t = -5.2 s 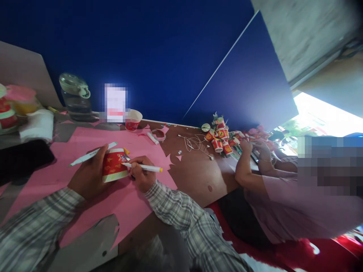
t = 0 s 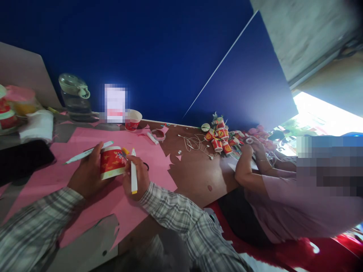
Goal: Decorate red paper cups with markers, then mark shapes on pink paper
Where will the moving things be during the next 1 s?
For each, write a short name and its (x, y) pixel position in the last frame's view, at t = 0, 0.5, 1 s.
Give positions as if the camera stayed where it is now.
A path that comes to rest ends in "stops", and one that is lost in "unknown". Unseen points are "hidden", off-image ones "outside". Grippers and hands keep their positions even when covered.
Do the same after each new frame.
white marker with yellow end: (134, 173) (139, 172) (143, 170)

